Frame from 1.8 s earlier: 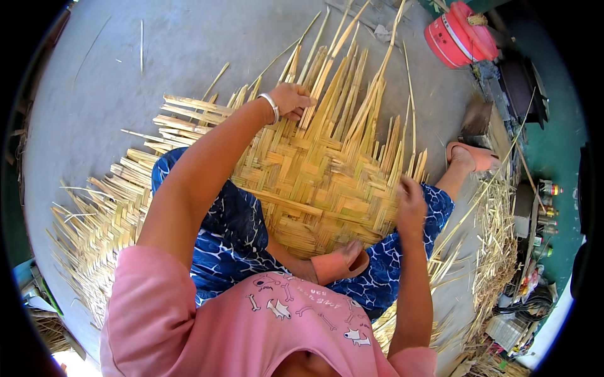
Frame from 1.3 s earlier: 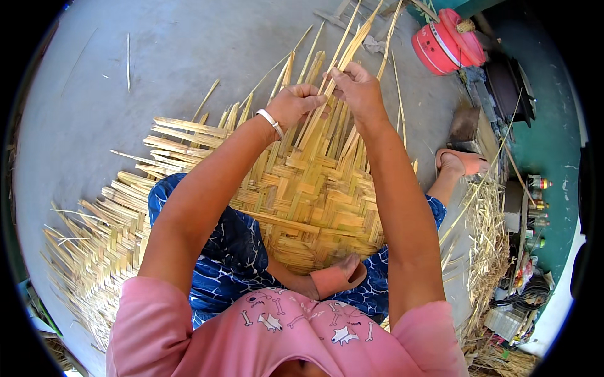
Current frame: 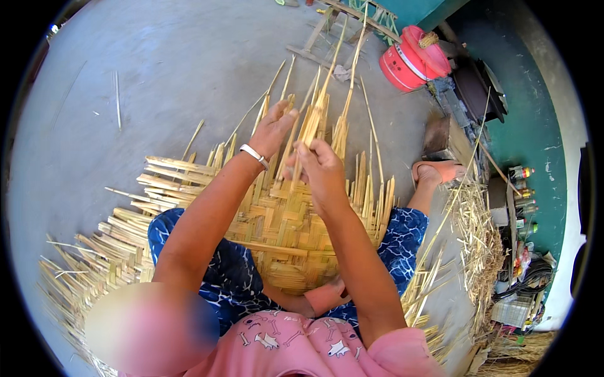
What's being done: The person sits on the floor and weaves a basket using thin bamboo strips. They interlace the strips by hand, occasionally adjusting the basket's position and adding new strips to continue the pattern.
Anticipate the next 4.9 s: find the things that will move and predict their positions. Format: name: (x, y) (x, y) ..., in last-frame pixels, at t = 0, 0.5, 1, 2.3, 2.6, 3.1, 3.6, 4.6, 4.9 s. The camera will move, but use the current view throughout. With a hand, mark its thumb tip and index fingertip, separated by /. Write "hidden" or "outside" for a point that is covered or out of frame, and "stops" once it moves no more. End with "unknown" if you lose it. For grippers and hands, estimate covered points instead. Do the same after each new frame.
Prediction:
bunch of short flat bamboo strips: (313, 118) (316, 201) (301, 226) (318, 224) (302, 211) (321, 220) (299, 241) (312, 228) (312, 213)
left hand: (294, 110)/(287, 103) (319, 206)/(312, 203) (296, 196)/(293, 195) (291, 249)/(289, 242) (311, 244)/(312, 236) (307, 211)/(290, 193) (294, 244)/(284, 236) (323, 228)/(304, 231) (327, 220)/(311, 220)
right hand: (301, 146)/(295, 144) (317, 238)/(311, 232) (317, 279)/(315, 279) (341, 254)/(343, 248) (328, 249)/(327, 245) (348, 228)/(346, 229) (315, 249)/(317, 244) (342, 222)/(332, 219) (351, 209)/(344, 205)

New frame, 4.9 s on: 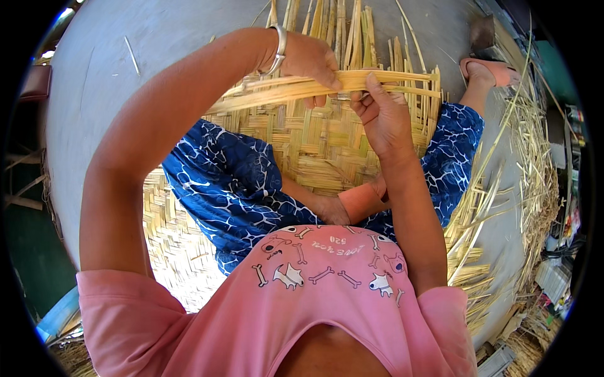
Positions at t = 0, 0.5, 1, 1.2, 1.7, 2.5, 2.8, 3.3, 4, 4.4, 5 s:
bunch of short flat bamboo strips: (326, 85) (316, 41) (301, 52) (317, 59) (302, 47) (313, 43) (314, 40) (324, 53) (321, 66) (286, 61) (320, 68)
left hand: (342, 90)/(327, 95) (296, 39)/(287, 40) (273, 59)/(271, 60) (292, 47)/(289, 50) (293, 42)/(295, 47) (300, 45)/(297, 48) (295, 46)/(295, 48) (293, 47)/(287, 50) (282, 44)/(280, 44) (339, 66)/(338, 61) (312, 41)/(309, 39)
right hand: (373, 77)/(365, 75) (350, 36)/(341, 37) (314, 45)/(312, 44) (314, 52)/(326, 45) (301, 28)/(304, 35) (345, 32)/(342, 26) (331, 31)/(325, 19) (366, 54)/(365, 47) (358, 64)/(358, 60) (362, 67)/(362, 60) (365, 69)/(364, 63)

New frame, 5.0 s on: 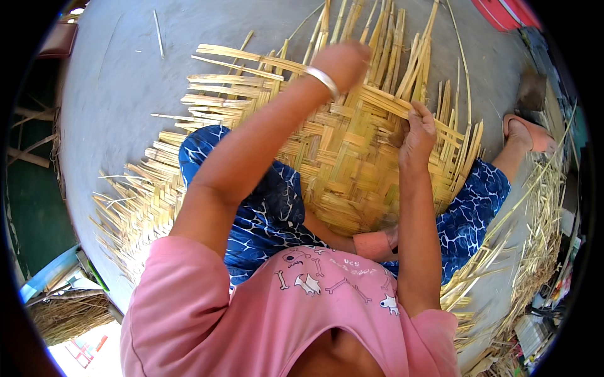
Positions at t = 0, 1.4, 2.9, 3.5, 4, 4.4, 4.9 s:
bunch of short flat bamboo strips: (366, 95) (344, 84) hidden hidden hidden hidden hidden
long thin greenish bamboo strip: hidden hidden (422, 313) (392, 322) (393, 318) stops
left hand: (365, 66)/(362, 62) (301, 86)/(311, 76) (384, 242)/(395, 247) (394, 239)/(409, 235) (399, 223)/(419, 203) (403, 212)/(412, 195) (426, 173)/(436, 160)
right hand: (413, 110)/(413, 102) (424, 111)/(422, 113) (406, 327)/(409, 328) (390, 324)/(398, 327) (390, 323)/(398, 326) (392, 324)/(398, 327) (408, 348)/(406, 350)

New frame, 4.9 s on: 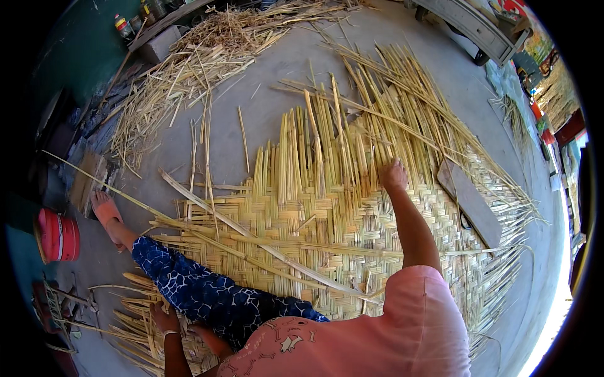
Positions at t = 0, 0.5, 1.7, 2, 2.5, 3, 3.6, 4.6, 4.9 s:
long yellow-green split bamboo strip: hidden hidden (391, 111) (391, 111) (394, 110) (403, 91) (396, 57) hidden hidden
left hand: (172, 307)/(162, 303) (175, 320)/(166, 313) (364, 102)/(360, 101) (368, 100)/(365, 99) (375, 95)/(371, 95) (374, 47)/(374, 49) (376, 1)/outside (400, 101)/(398, 83) (360, 112)/(361, 77)
right hand: (386, 163)/(394, 159) (392, 151)/(397, 155) (388, 140)/(391, 140) (387, 140)/(388, 141) (389, 137)/(391, 137) (387, 137)/(389, 133) (387, 140)/(389, 135) (381, 134)/(382, 128) (372, 139)/(372, 132)

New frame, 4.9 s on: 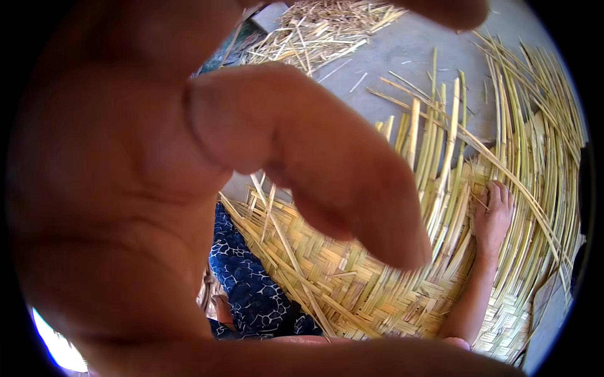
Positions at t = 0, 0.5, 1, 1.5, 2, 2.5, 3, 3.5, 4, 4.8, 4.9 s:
left hand: (220, 277)/(184, 180) (204, 231)/(191, 210) (199, 277)/(188, 266) (197, 292)/(187, 283) (169, 300)/(157, 291) (128, 328)/(115, 323) (182, 355)/(178, 353) (183, 352)/(182, 351) (184, 352)/(183, 352) outside outside
right hand: (489, 196)/(492, 185) (490, 200)/(496, 192) (497, 196)/(503, 183) (401, 204)/(396, 191) (217, 255)/(211, 249) (207, 289)/(203, 284) (206, 259)/(207, 254) (207, 235)/(209, 228) (190, 225)/(196, 224) (215, 203)/(216, 193) (216, 207)/(216, 196)

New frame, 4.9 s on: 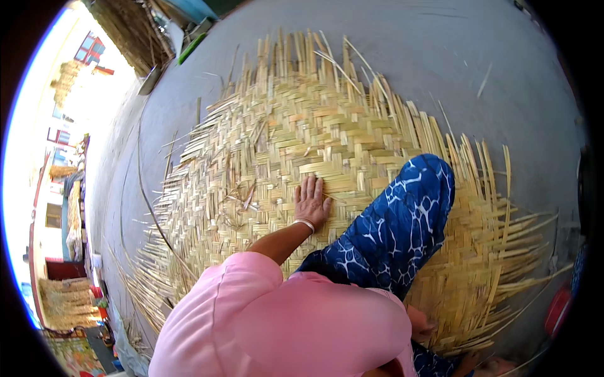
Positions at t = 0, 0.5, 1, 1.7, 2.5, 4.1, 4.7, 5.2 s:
left hand: (329, 200)/(318, 180) (334, 201)/(324, 180) (333, 205)/(322, 185) (333, 203)/(322, 182) (371, 167)/(369, 145) outside/(422, 369) outside outside
right hand: (473, 347)/(476, 351) (468, 328)/(474, 331) (477, 275)/(487, 271) (418, 228)/(427, 217) outside outside (333, 376)/(332, 376) outside

